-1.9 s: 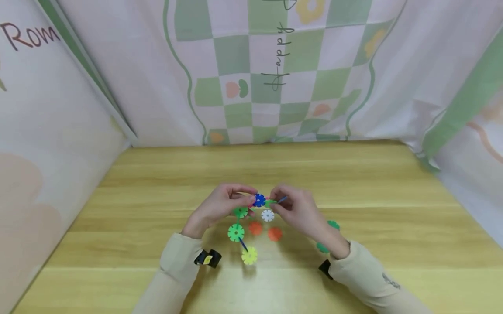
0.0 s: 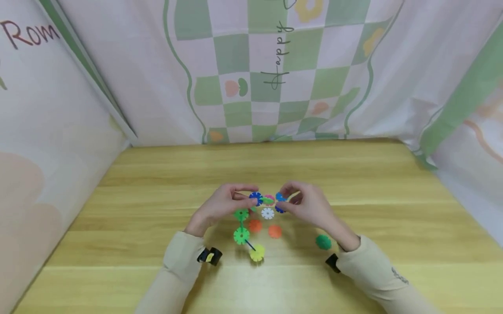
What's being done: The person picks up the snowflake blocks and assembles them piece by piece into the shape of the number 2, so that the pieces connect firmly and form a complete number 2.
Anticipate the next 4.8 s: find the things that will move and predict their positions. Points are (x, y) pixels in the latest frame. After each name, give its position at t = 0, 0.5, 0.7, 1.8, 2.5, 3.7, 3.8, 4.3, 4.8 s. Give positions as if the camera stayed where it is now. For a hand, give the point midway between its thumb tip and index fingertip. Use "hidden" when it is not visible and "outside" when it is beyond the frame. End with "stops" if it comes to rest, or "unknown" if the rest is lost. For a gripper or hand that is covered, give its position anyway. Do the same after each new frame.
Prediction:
multicolored snowflake block chain: (242, 214) (238, 215) (238, 214) (237, 214) (238, 214) (242, 222) (242, 224) (237, 226) (234, 226)
dark green snowflake block: (331, 225) (331, 225) (331, 225) (312, 216) (278, 198) (274, 201) (273, 201) (268, 204) (269, 207)
right hand: (291, 201) (314, 215) (324, 217) (322, 214) (289, 196) (284, 198) (284, 199) (281, 201) (280, 204)

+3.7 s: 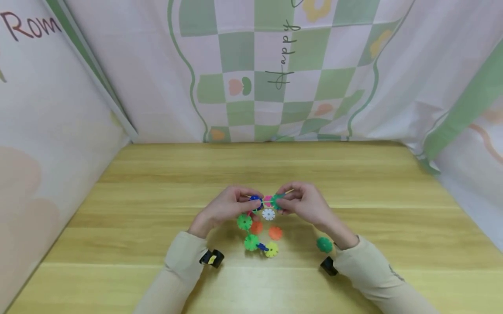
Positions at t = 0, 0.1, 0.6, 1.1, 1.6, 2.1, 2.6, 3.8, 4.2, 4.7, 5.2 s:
multicolored snowflake block chain: (244, 222) (245, 224) (240, 227) (236, 226) (242, 227) (237, 224) stops
dark green snowflake block: (277, 201) (276, 202) (271, 205) (272, 208) (274, 204) (271, 204) stops
dark green snowflake block: (325, 244) (325, 244) (325, 244) (325, 244) (325, 244) (325, 244) (325, 244) (324, 239) (301, 219) (284, 205) (281, 200)
right hand: (288, 199) (287, 200) (284, 202) (283, 205) (285, 199) (282, 199) (308, 212) (332, 238) (313, 216) (296, 202) (294, 200)

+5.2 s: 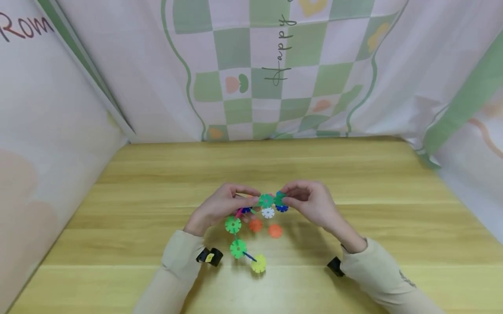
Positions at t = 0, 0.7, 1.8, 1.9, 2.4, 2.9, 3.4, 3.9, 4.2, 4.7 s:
dark green snowflake block: (280, 199) (277, 200) (276, 199) (276, 198) (276, 199) (276, 198) (273, 198) stops
right hand: (293, 198) (290, 199) (287, 197) (288, 196) (286, 199) (286, 200) (296, 197) (311, 202) (318, 206) (319, 207)

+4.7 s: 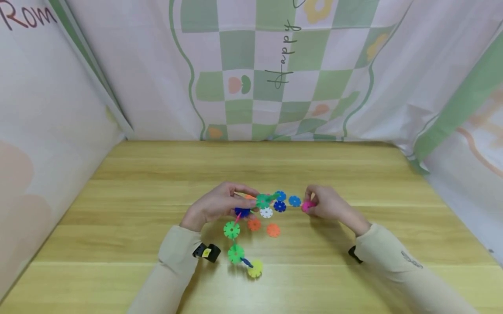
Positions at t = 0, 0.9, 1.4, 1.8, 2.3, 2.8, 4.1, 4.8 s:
multicolored snowflake block chain: (231, 230) (228, 229) (231, 231) (238, 238) (237, 243) (238, 251) (233, 245) (230, 246)
light green snowflake block: hidden (251, 211) (250, 213) (250, 215) (250, 218) (250, 222) (242, 215) (241, 217)
dark green snowflake block: (263, 201) (259, 202) (262, 204) (262, 206) (259, 215) (258, 221) (249, 213) (248, 215)
pink snowflake block: (307, 207) (284, 191) (282, 195) (280, 195) (278, 200) (276, 205) (266, 198) (266, 200)
left hand: (268, 200) (266, 198) (269, 202) (277, 207) (280, 207) (280, 210) (274, 198) (275, 199)
right hand: (317, 208) (295, 189) (293, 193) (292, 194) (289, 198) (288, 202) (288, 213) (284, 231)

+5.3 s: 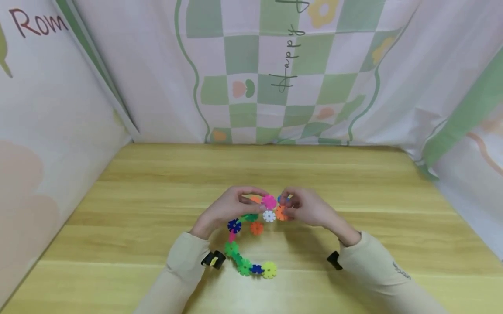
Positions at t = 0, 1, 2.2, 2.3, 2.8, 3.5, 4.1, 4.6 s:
multicolored snowflake block chain: (231, 249) (231, 251) (231, 249) (230, 251) (227, 249) (222, 246) stops
light green snowflake block: (243, 220) (244, 222) (243, 220) (243, 221) (238, 219) (233, 217) stops
dark green snowflake block: (250, 217) (252, 219) (252, 217) (250, 218) (247, 216) (243, 213) stops
pink snowflake block: (269, 202) (271, 205) (269, 202) (268, 203) (261, 200) (259, 199) stops
orange snowflake block: (282, 213) (279, 199) (274, 196) (274, 197) (270, 194) (268, 193) (266, 192) (265, 189)
left hand: (279, 202) (279, 206) (277, 204) (276, 204) (271, 202) (268, 201) stops
right hand: (293, 209) (289, 199) (286, 196) (285, 196) (288, 190) (305, 200) (307, 207) (309, 210)

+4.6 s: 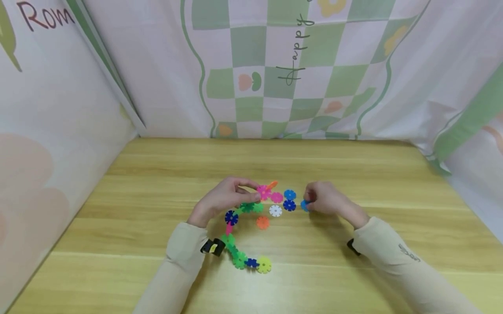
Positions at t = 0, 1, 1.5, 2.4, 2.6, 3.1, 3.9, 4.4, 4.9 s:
light blue snowflake block: (306, 205) (310, 204) (311, 207) (293, 179) (293, 180) (298, 209) (303, 218) (300, 203) (291, 185)
right hand: (317, 205) (316, 206) (319, 206) (303, 178) (303, 179) (308, 205) (313, 213) (312, 201) (304, 183)

